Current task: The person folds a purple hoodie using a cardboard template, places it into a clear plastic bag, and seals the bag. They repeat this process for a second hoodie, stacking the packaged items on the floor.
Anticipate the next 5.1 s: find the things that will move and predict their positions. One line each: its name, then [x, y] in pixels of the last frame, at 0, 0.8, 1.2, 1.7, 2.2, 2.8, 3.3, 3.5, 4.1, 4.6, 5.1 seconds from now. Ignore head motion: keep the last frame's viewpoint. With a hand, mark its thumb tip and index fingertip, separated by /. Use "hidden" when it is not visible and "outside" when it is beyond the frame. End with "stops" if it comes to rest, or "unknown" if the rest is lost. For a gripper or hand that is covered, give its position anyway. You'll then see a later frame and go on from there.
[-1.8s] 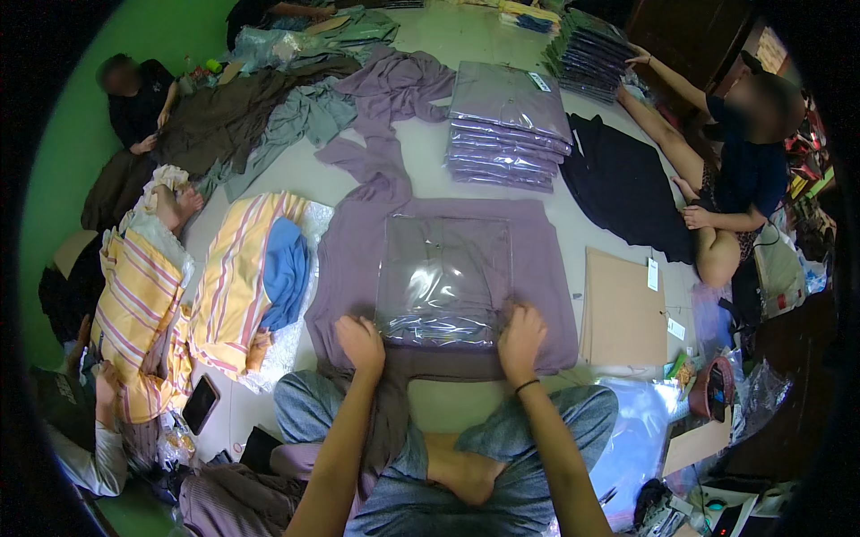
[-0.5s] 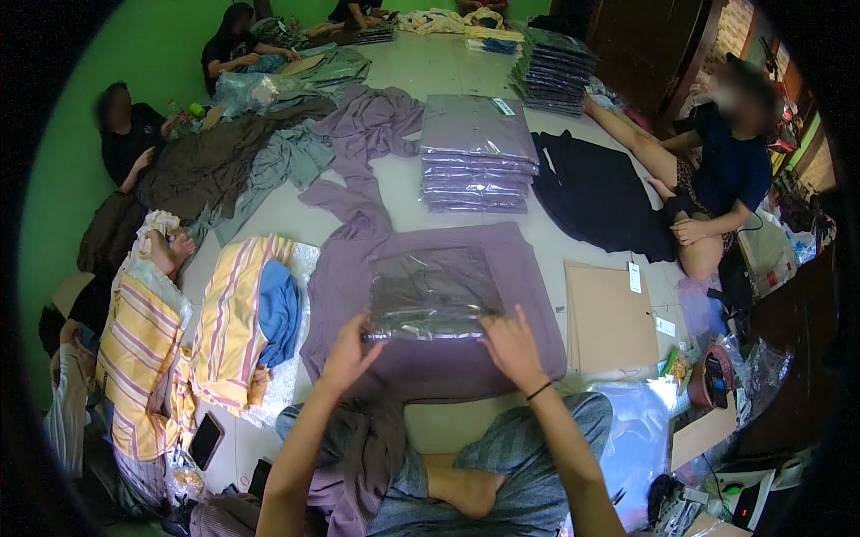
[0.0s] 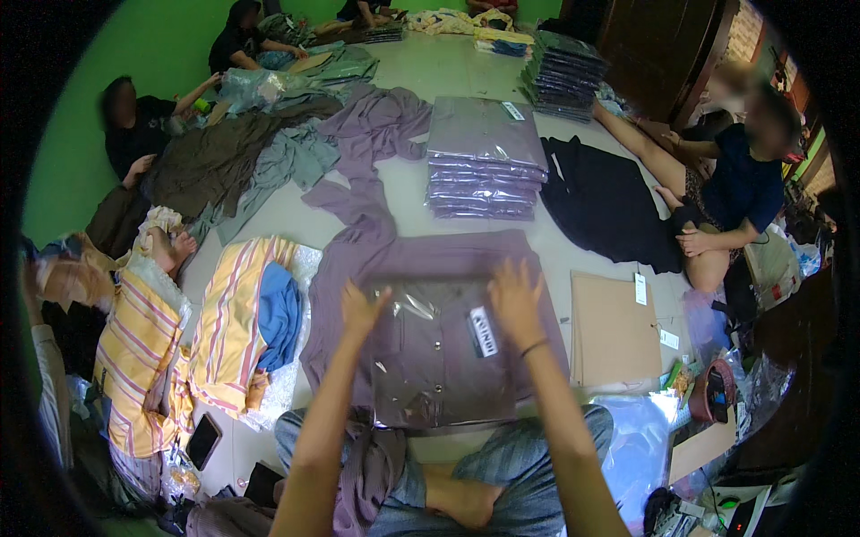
purple garment in clear plastic bag: [442, 352] [442, 353] [443, 353] [442, 350] [493, 328] [562, 444] [591, 57] [498, 87] [487, 130] stops
left hand: [386, 290]/[351, 273] [436, 349]/[423, 321] [434, 345]/[423, 318] [409, 355]/[381, 337] [452, 384]/[456, 362] [472, 470]/[502, 453] [412, 378]/[385, 355] [412, 385]/[389, 357] [410, 388]/[389, 361] [398, 385]/[386, 356] [396, 395]/[389, 364]
right hand: [492, 283]/[497, 266] [457, 349]/[469, 323] [456, 346]/[468, 322] [454, 369]/[464, 343] [562, 346]/[525, 352] [602, 436]/[588, 429] [558, 153]/[578, 101] [513, 131]/[494, 98] [498, 163]/[475, 135] [512, 420]/[519, 390] [569, 379]/[592, 356]

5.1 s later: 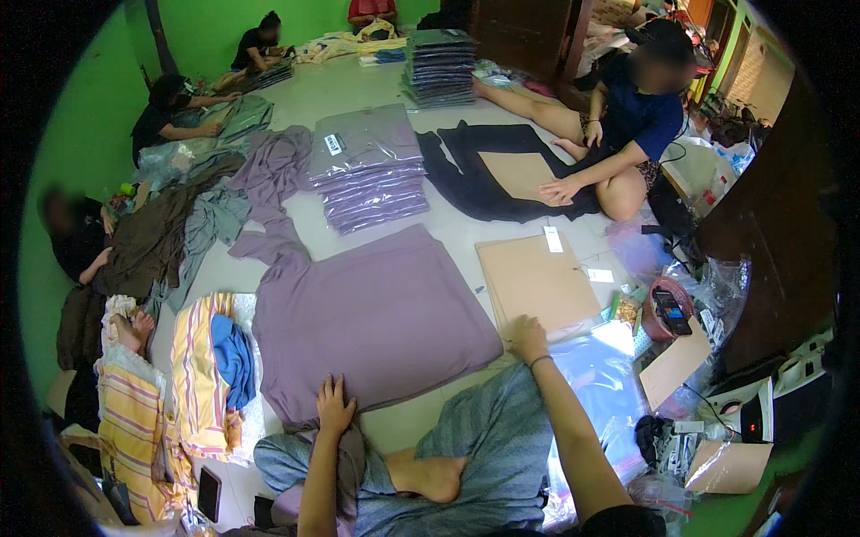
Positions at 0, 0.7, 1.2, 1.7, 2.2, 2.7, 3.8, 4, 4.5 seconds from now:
brown cardboard template sheet: [537, 282] [541, 284] [530, 345] [433, 352] [329, 334] [333, 341] [343, 337] stops
purple long-sleeved top: [374, 320] [374, 320] [374, 320] [374, 320] [412, 311] [409, 317] [392, 313] [386, 315] [371, 318]
left hand: [354, 402]/[339, 376] [353, 399]/[340, 377] [374, 383]/[375, 372] [387, 396]/[371, 354] [278, 393]/[275, 391] [295, 400]/[286, 399] [319, 400]/[297, 359] [317, 400]/[299, 355] [318, 399]/[305, 350]
right hand: [511, 343]/[527, 315] [547, 309]/[545, 307] [498, 396]/[490, 382] [476, 411]/[453, 389] [354, 376]/[333, 361] [301, 383]/[287, 354] [312, 374]/[296, 347] [336, 414]/[330, 397] [376, 495]/[356, 493]

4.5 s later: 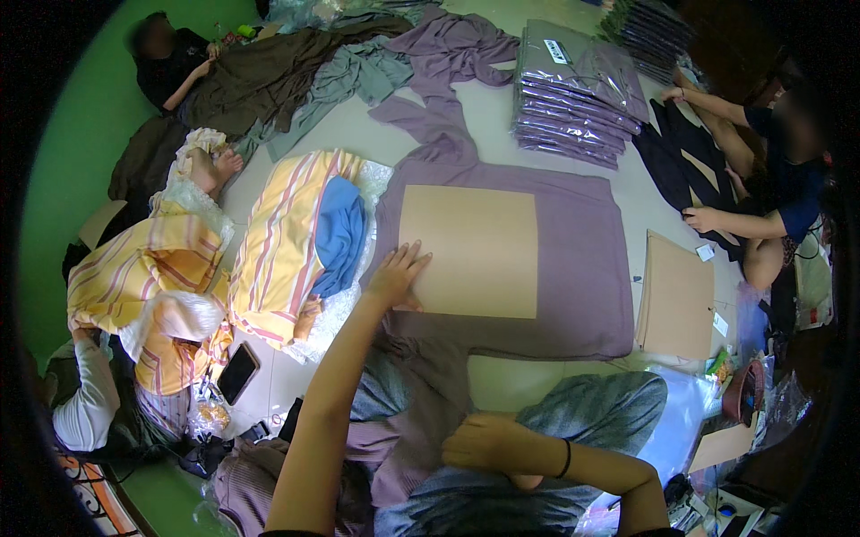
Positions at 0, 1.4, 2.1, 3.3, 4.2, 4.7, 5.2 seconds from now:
purple long-sleeved top: [546, 262] [545, 261] [543, 258] [506, 289] [477, 254] [484, 260] [505, 263]
left hand: [418, 313]/[429, 254] [419, 311]/[432, 254] [420, 310]/[433, 255] [396, 282]/[403, 259] [408, 281]/[411, 257] [403, 284]/[406, 260] [398, 277]/[400, 265]
right hand: [466, 464]/[445, 455] [506, 436]/[497, 430] [528, 490]/[525, 453] [635, 299]/[637, 293] [424, 187]/[422, 159] [536, 124]/[531, 115] [615, 258]/[607, 259]

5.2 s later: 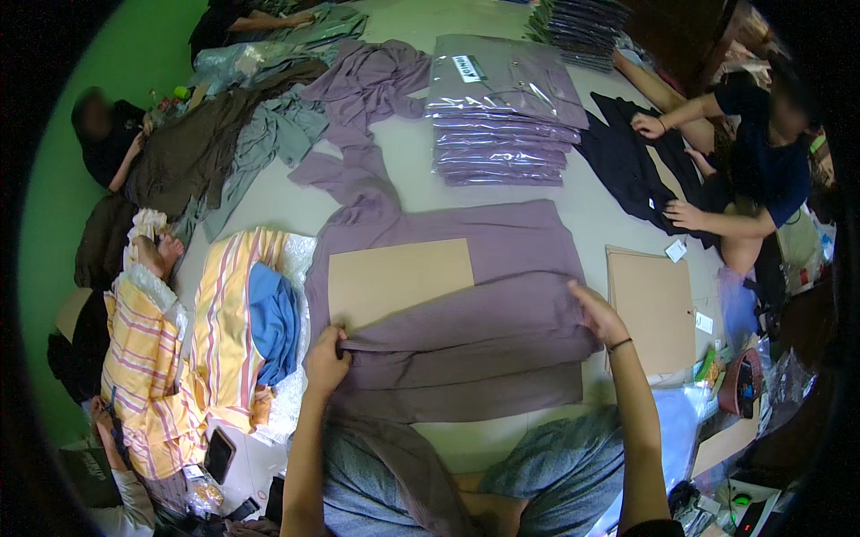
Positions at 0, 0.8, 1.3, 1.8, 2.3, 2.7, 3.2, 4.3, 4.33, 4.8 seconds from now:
purple long-sleeved top: [450, 315] [453, 315] [455, 315] [447, 325] [413, 319] [416, 312] [446, 314] [430, 323] [429, 325] [433, 356]
left hand: [341, 350]/[341, 339] [353, 355]/[351, 337] [388, 342]/[377, 316] [402, 307]/[384, 275] [406, 301]/[380, 265] [382, 310]/[368, 288] [335, 294]/[340, 275] [440, 464]/[435, 450] [439, 468]/[436, 454] [457, 502]/[465, 494]
right hand: [572, 287]/[564, 286] [563, 316]/[573, 288] [531, 327]/[540, 298] [401, 207]/[409, 210] [373, 151]/[371, 145] [474, 346]/[450, 348] [550, 223]/[542, 217] [456, 464]/[449, 436] [456, 471]/[449, 444] [480, 483]/[474, 475]

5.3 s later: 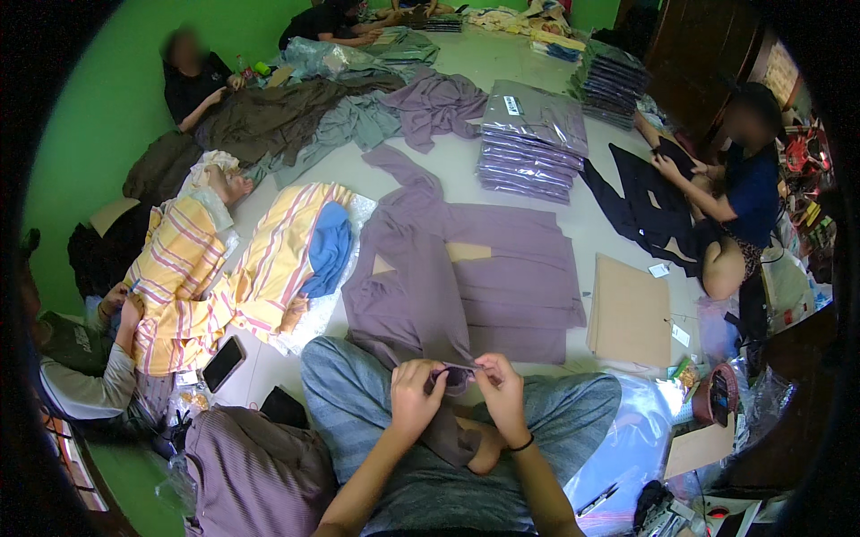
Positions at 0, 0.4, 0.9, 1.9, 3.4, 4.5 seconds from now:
left hand: [442, 374]/[440, 367] [447, 381]/[449, 373] [455, 403]/[472, 391] [419, 271]/[423, 267] [407, 286]/[403, 286] [559, 329]/[561, 320]
right hand: [477, 372]/[478, 362] [498, 375]/[498, 358] [511, 387]/[508, 372] [442, 236]/[444, 239] [441, 255]/[453, 241] [554, 233]/[559, 228]

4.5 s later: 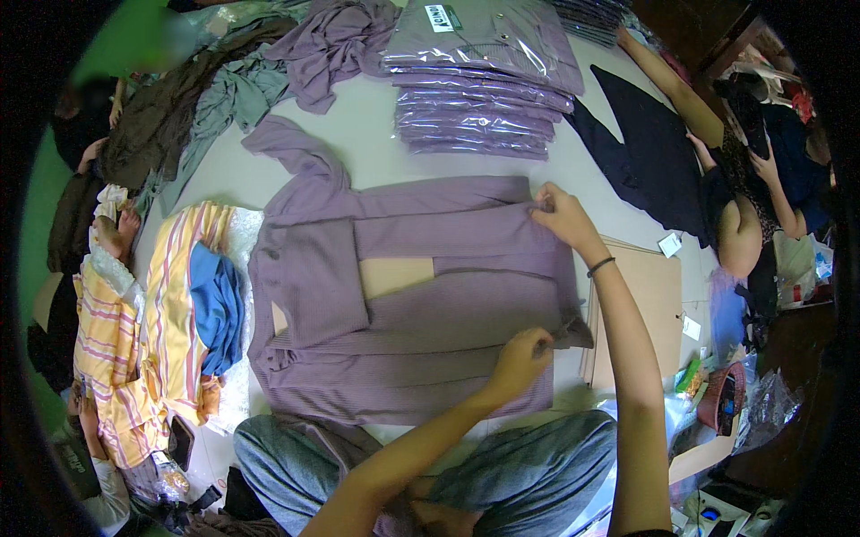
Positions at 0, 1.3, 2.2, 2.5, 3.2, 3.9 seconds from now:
purple long-sleeved top: [417, 298] [357, 299] [347, 302] [349, 303] [358, 292] [358, 292]
left hand: [543, 355]/[545, 341] [350, 310]/[351, 293] [357, 369]/[346, 348] [343, 323]/[334, 307] [300, 302]/[300, 299] [289, 305]/[288, 297]
right hand: [529, 212]/[536, 201] [344, 261]/[352, 256] [373, 351]/[358, 321] [381, 406]/[373, 396] [539, 422]/[533, 413] outside

